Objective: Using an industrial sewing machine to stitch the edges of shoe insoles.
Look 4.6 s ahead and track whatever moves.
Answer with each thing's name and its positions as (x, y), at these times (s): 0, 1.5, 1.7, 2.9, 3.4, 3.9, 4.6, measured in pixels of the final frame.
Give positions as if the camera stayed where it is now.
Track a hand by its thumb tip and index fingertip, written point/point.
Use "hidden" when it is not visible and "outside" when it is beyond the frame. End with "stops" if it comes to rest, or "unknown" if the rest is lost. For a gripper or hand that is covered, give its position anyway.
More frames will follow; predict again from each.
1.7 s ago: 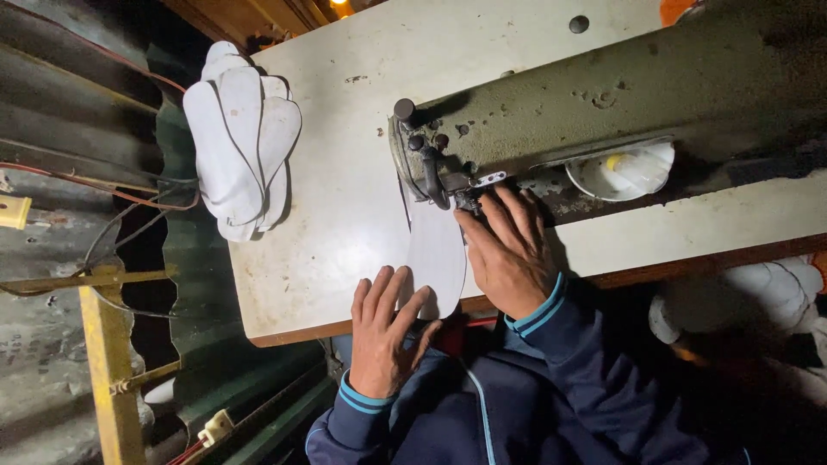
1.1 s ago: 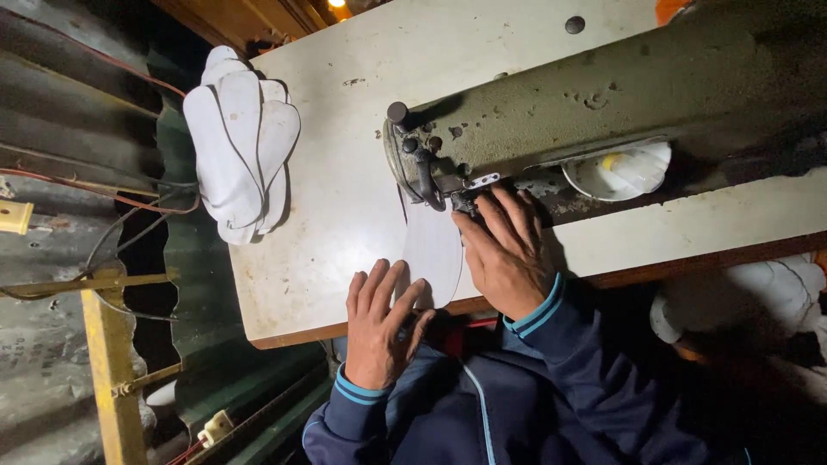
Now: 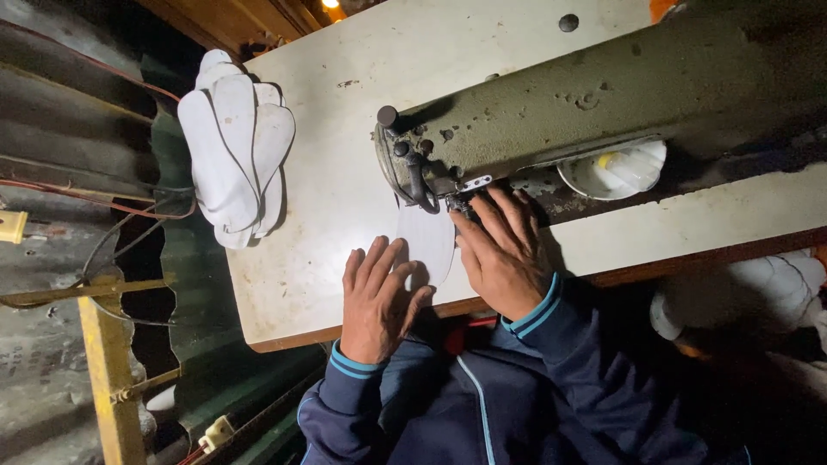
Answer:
white shoe insole: (423, 211) (416, 186) (415, 185) (407, 173) (399, 168) (392, 168) (373, 197)
left hand: (431, 289)/(415, 263) (428, 264)/(414, 235) (426, 264)/(412, 234) (420, 256)/(408, 227) (405, 235)/(399, 194) (411, 228)/(398, 197) (402, 235)/(384, 207)

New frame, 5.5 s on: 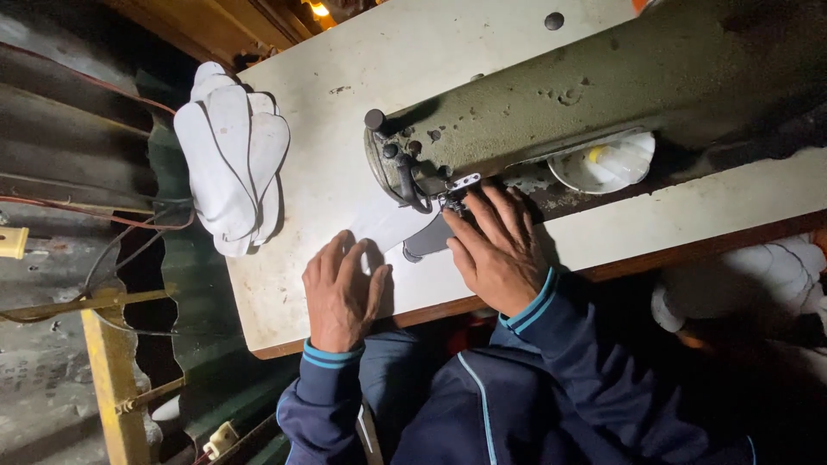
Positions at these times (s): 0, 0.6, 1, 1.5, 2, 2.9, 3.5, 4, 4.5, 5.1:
white shoe insole: (375, 236) (397, 255) (406, 251) (419, 247) (424, 240) (425, 227) (421, 220) (420, 210) (417, 200) (414, 184)
left hand: (385, 269)/(367, 244) (408, 331)/(383, 296) (412, 326)/(409, 311) (449, 320)/(442, 304) (450, 314)/(445, 292) (452, 298)/(441, 275) (455, 286)/(441, 262) (453, 279)/(435, 250) (453, 270)/(433, 240) (444, 258)/(420, 224)

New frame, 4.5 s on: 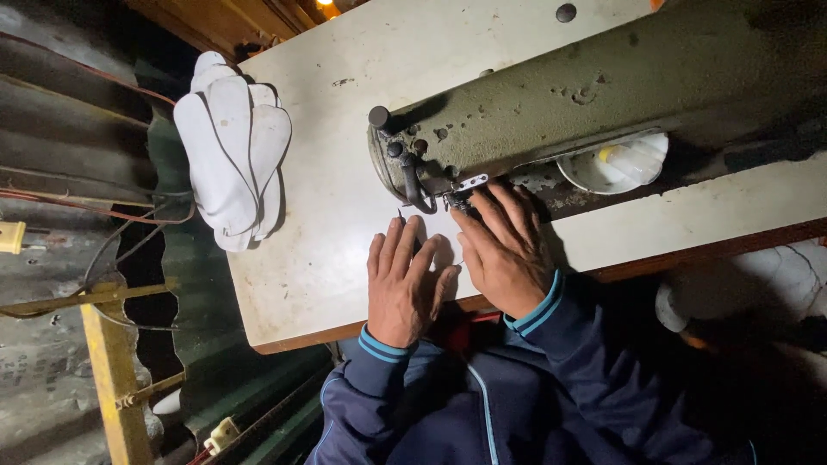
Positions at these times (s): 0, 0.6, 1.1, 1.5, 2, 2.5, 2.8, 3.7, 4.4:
white shoe insole: (423, 198) (419, 181) (418, 166) (416, 156) (414, 147) (404, 141) (387, 147) (369, 206) (397, 241)
left hand: (458, 269)/(438, 239) (449, 257)/(425, 222) (436, 247)/(411, 206) (426, 239)/(408, 192) (407, 221)/(400, 180) (399, 193)/(401, 161) (399, 198)/(395, 168) (404, 244)/(389, 218) (410, 277)/(388, 251)

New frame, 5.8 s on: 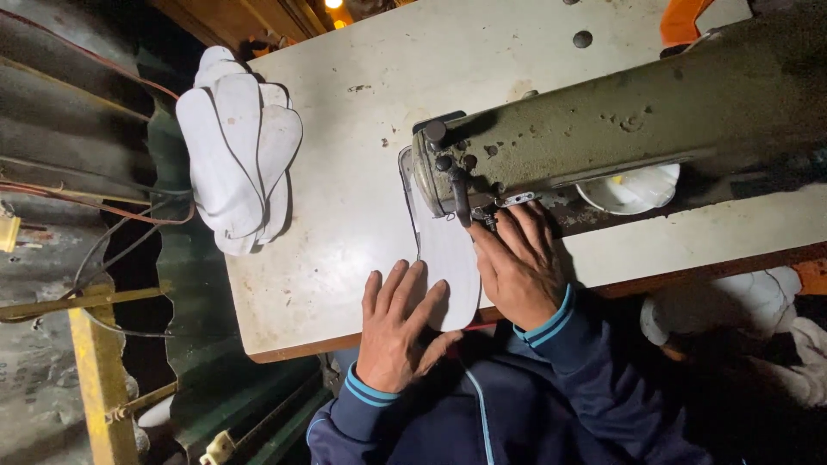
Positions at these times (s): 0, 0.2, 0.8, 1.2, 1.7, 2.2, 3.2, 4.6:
white shoe insole: (445, 245) (446, 243) (442, 233) (440, 228) (439, 222) (437, 211) (428, 189) (407, 179)
left hand: (462, 336)/(445, 283) (460, 331)/(442, 280) (447, 316)/(433, 272) (446, 308)/(431, 268) (448, 307)/(431, 264) (442, 293)/(430, 257) (435, 268)/(421, 236) (417, 244)/(419, 227)

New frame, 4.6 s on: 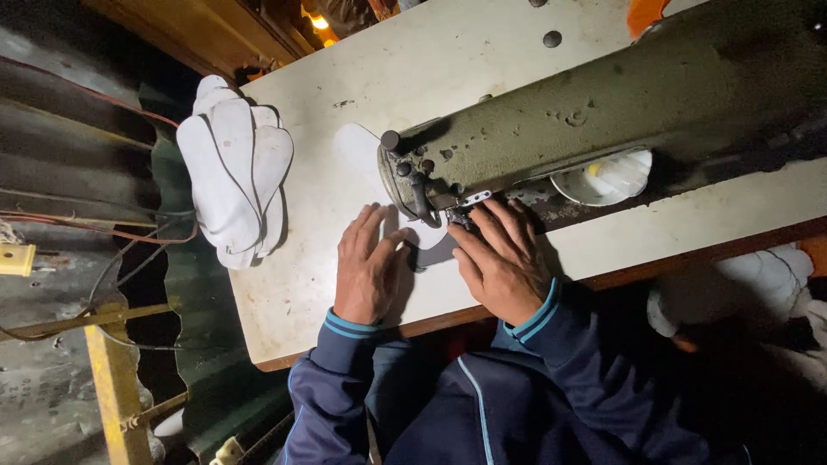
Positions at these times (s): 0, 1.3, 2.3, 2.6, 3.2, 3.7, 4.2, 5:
white shoe insole: (389, 186) (372, 218) (393, 256) (420, 266) (431, 258) (428, 248) (431, 242) (431, 236)
left hand: (405, 247)/(405, 231) (402, 251)/(401, 229) (401, 289)/(384, 263) (422, 310)/(411, 288) (463, 343)/(434, 284) (456, 330)/(429, 275) (468, 319)/(436, 266) (470, 295)/(435, 250)

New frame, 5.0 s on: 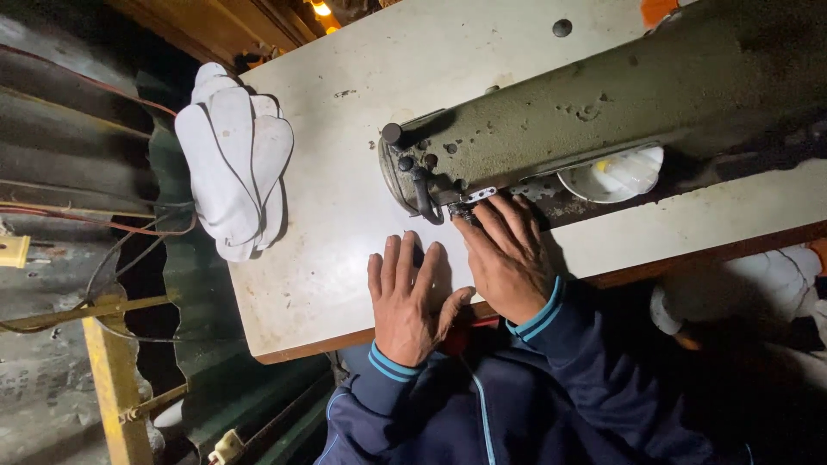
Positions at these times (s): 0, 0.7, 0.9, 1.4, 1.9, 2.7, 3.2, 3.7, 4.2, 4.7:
white shoe insole: (433, 230) (429, 216) (428, 207) (425, 186) (423, 171) (411, 154) (395, 157) (372, 219) (435, 256) (456, 247)
left hand: (471, 291)/(436, 244) (460, 279)/(425, 229) (454, 274)/(423, 225) (441, 265)/(415, 215) (422, 241)/(410, 200) (407, 212)/(401, 172) (406, 211)/(394, 174) (417, 258)/(395, 228) (464, 303)/(446, 271) (474, 340)/(466, 284)
right hand: (472, 236)/(457, 220) (471, 236)/(457, 218) (472, 236)/(457, 218) (468, 237)/(458, 221) (461, 241)/(455, 221) (458, 240)/(450, 216) (459, 240)/(451, 213) (463, 241)/(454, 215) (475, 251)/(468, 227) (573, 319)/(587, 295)

